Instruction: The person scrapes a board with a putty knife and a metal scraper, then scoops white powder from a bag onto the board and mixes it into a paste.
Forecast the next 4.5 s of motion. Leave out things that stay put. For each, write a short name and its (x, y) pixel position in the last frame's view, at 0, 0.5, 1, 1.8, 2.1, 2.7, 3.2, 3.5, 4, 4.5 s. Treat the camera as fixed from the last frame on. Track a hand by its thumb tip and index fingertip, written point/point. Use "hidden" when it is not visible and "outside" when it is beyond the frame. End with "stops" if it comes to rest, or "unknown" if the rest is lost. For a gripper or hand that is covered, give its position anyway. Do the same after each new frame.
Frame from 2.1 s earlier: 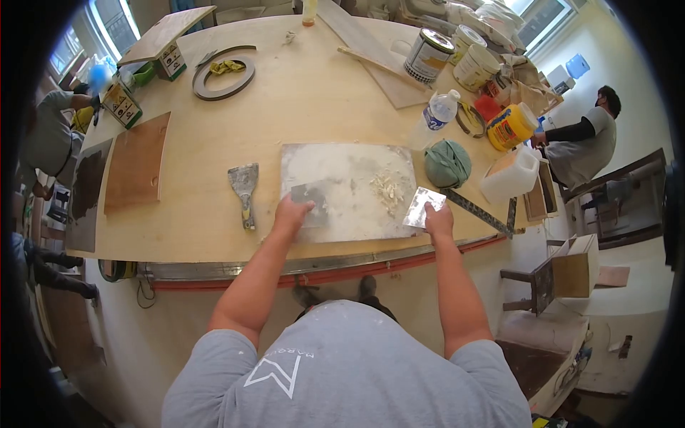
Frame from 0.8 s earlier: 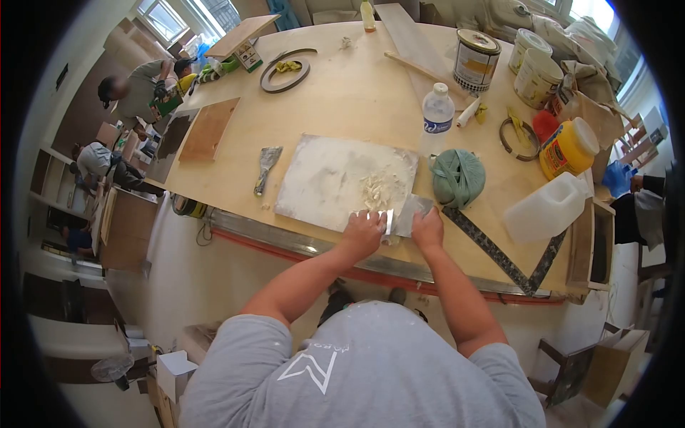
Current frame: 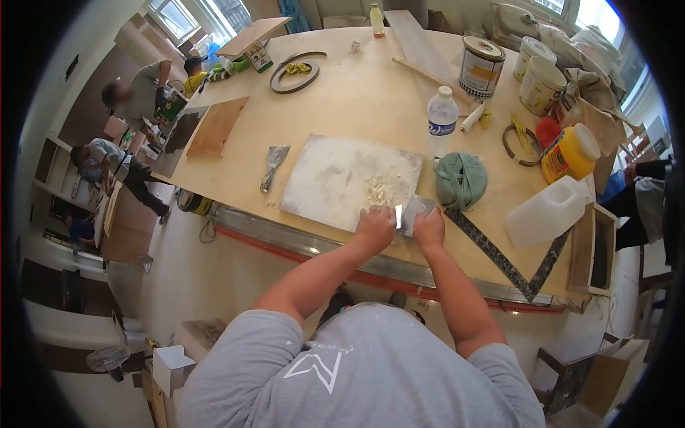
flat metal scraper: (390, 217) (390, 208) (385, 212) (391, 198) (386, 188) (387, 168) (388, 154) (395, 163) (354, 152) (335, 162)
flat metal scraper: (417, 216) (417, 215) (416, 215) (418, 214) (417, 215) (416, 214) (416, 217) (416, 215) (415, 192) (368, 172)
pile of dried putty scrapings: (380, 193) (378, 188) (382, 187) (380, 181) (378, 179) (375, 176) (372, 175) (372, 175) (372, 175) (359, 178)
left hand: (387, 230)/(387, 217) (388, 224)/(389, 206) (383, 214)/(385, 206) (391, 209)/(390, 202) (386, 200)/(388, 196) (382, 169)/(389, 172) (388, 155)/(390, 141) (396, 165)/(404, 152) (353, 147)/(356, 144) (330, 160)/(330, 162)
right hand: (419, 211)/(429, 214) (419, 211)/(429, 212) (420, 211)/(431, 212) (419, 210)/(430, 212) (419, 209)/(428, 210) (417, 207)/(426, 212) (419, 211)/(427, 214) (419, 209)/(428, 213) (410, 194)/(419, 192) (382, 179)/(389, 178)

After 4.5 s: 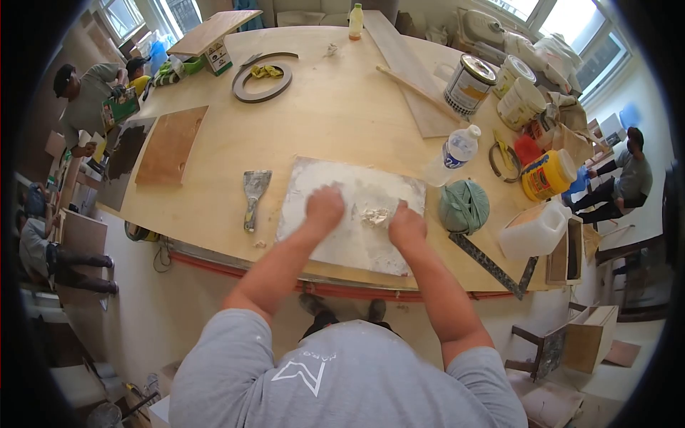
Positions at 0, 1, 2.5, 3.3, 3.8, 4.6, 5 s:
flat metal scraper: (340, 196) (345, 220) (330, 248) (346, 241) (201, 320) (102, 319) (81, 298)
flat metal scraper: (381, 207) (387, 215) (399, 212) (362, 245) (235, 294) (109, 295) (98, 261)
pile of dried putty scrapings: (375, 215) (352, 220) (336, 246) (348, 244) (198, 322) (100, 317) (79, 294)
left hand: (336, 194)/(333, 195) (340, 226)/(334, 223) (331, 248)/(332, 250) (345, 256)/(342, 254) (198, 324)/(200, 321) (101, 323)/(102, 319) (78, 299)/(80, 295)
right hand: (399, 215)/(403, 211) (389, 217)/(390, 211) (402, 216)/(400, 209) (359, 244)/(355, 236) (232, 289)/(231, 280) (105, 289)/(111, 291) (160, 267)/(162, 263)

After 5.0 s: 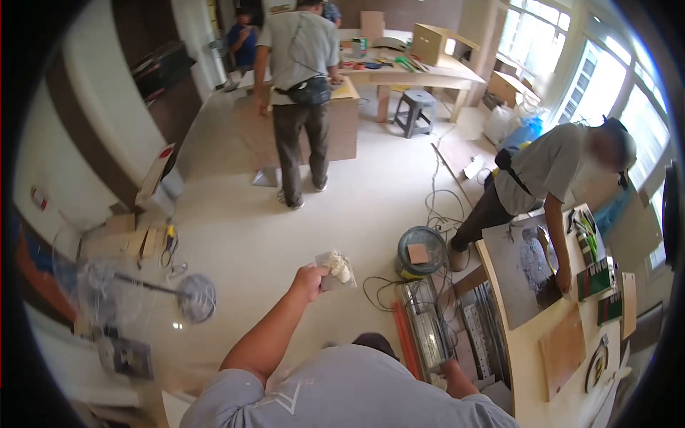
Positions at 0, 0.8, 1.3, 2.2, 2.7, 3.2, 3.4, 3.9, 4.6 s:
flat metal scraper: (334, 272) (371, 125) (411, 92) (466, 75) (499, 79) (525, 88) (533, 94) (530, 99) (530, 92)
flat metal scraper: (430, 308) (430, 186) (446, 164) (462, 140) (490, 129) (510, 120) (517, 117) (532, 110) (531, 90)
pile of dried putty scrapings: (339, 267) (375, 124) (413, 92) (467, 75) (501, 79) (527, 88) (534, 94) hidden hidden
left hand: (328, 267)/(333, 263) (367, 122)/(371, 123) (410, 89)/(412, 91) (464, 72)/(466, 74) (499, 77)/(500, 79) (525, 86)/(525, 88) (532, 92)/(533, 94) (530, 98)/(530, 100) (529, 91)/(528, 93)
right hand: (439, 376)/(442, 373) (432, 179)/(434, 190) (424, 205)/(423, 211) (466, 139)/(466, 143) (493, 129)/(491, 131) (509, 130)/(510, 133) (522, 123)/(525, 127) (533, 108)/(534, 111) (531, 89)/(531, 91)

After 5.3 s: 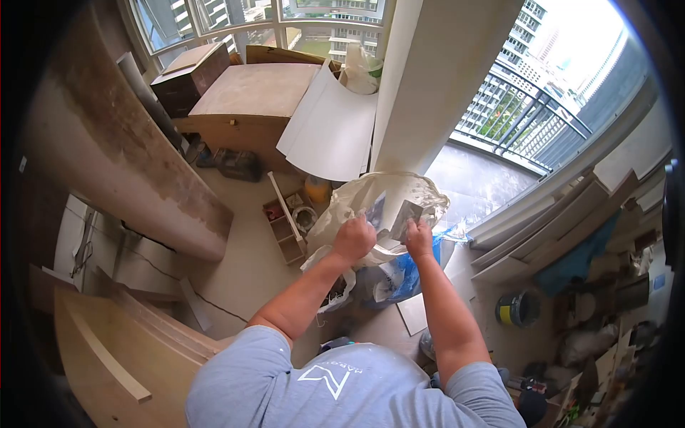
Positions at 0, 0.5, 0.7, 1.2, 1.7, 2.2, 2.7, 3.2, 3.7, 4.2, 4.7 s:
flat metal scraper: (372, 213) (382, 227) (368, 207) (370, 209) (395, 254) (367, 212) (358, 248) (363, 232) (365, 227) (366, 221) (380, 237)
flat metal scraper: (407, 220) (402, 219) (405, 216) (401, 221) (412, 233) (396, 243) (395, 239) (371, 228) (377, 222) (397, 227) (403, 258)
left hand: (370, 227)/(367, 223) (384, 231)/(388, 223) (370, 219)/(370, 212) (369, 216)/(367, 213) (387, 263)/(405, 251) (356, 208)/(359, 201) (362, 241)/(354, 244) (368, 240)/(364, 237) (368, 233)/(369, 231) (362, 235)/(360, 224) (368, 239)/(381, 228)
right hand: (409, 218)/(407, 225) (406, 217)/(407, 224) (411, 215)/(408, 222) (412, 218)/(408, 223) (411, 226)/(403, 231) (404, 239)/(396, 241) (404, 233)/(396, 232) (368, 241)/(369, 228) (379, 228)/(382, 216) (398, 218)/(398, 221) (417, 246)/(413, 254)

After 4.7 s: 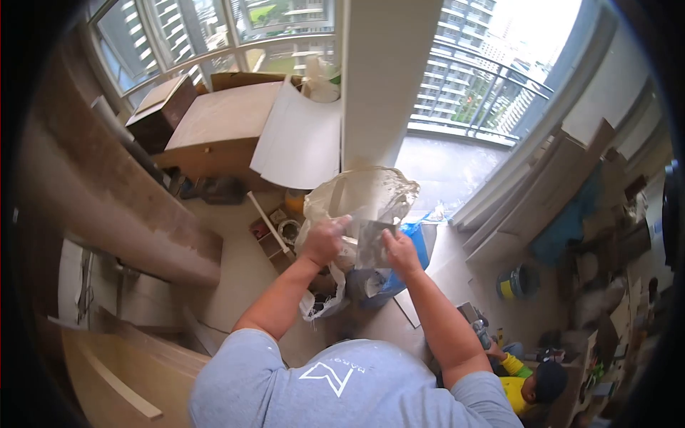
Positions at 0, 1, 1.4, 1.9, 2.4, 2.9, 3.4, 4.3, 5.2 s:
flat metal scraper: (349, 228) (460, 405) outside outside outside outside hidden hidden (617, 385)
flat metal scraper: (375, 244) outside outside hidden hidden hidden hidden hidden hidden
left hand: (338, 232)/(348, 219) (465, 412)/(468, 405) outside outside outside outside unknown
right hand: (385, 230)/(384, 239) outside outside outside unknown

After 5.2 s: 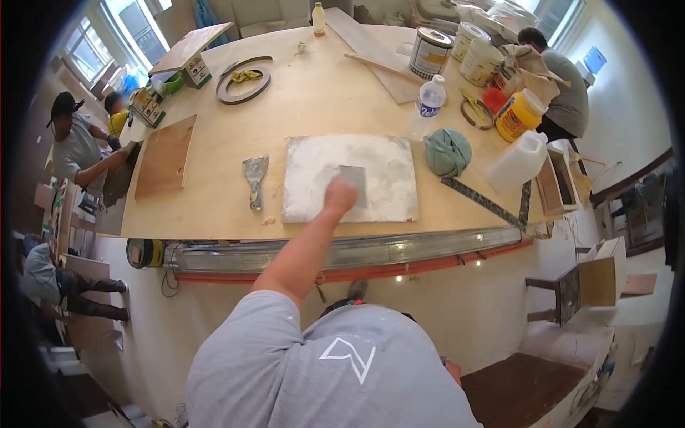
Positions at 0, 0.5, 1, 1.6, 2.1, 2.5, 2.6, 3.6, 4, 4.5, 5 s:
flat metal scraper: (351, 186) (395, 193) (393, 173) (349, 174) (331, 158) (336, 172) (293, 198) (341, 182) (381, 177) (417, 178) (426, 193)
flat metal scraper: hidden (482, 312) (494, 304) (488, 305) (488, 297) (470, 255) (466, 244) (418, 210) (442, 214) (438, 194) (452, 182)
left hand: (350, 190)/(344, 195) (394, 195)/(381, 192) (392, 171)/(381, 170) (354, 173)/(345, 175) (332, 163)/(330, 166) (337, 178)/(334, 182) (298, 192)/(296, 196) (343, 182)/(338, 182) (383, 180)/(375, 177) (420, 193)/(415, 184) (413, 208)/(423, 192)
right hand: (443, 360)/(444, 366) (484, 301)/(483, 307) (494, 293)/(492, 302) (486, 293)/(483, 300) (486, 283)/(483, 293) (467, 240)/(463, 246) (461, 227)/(456, 226) (416, 191)/(412, 201) (450, 207)/(443, 207) (446, 189)/(436, 185) (457, 176)/(450, 178)

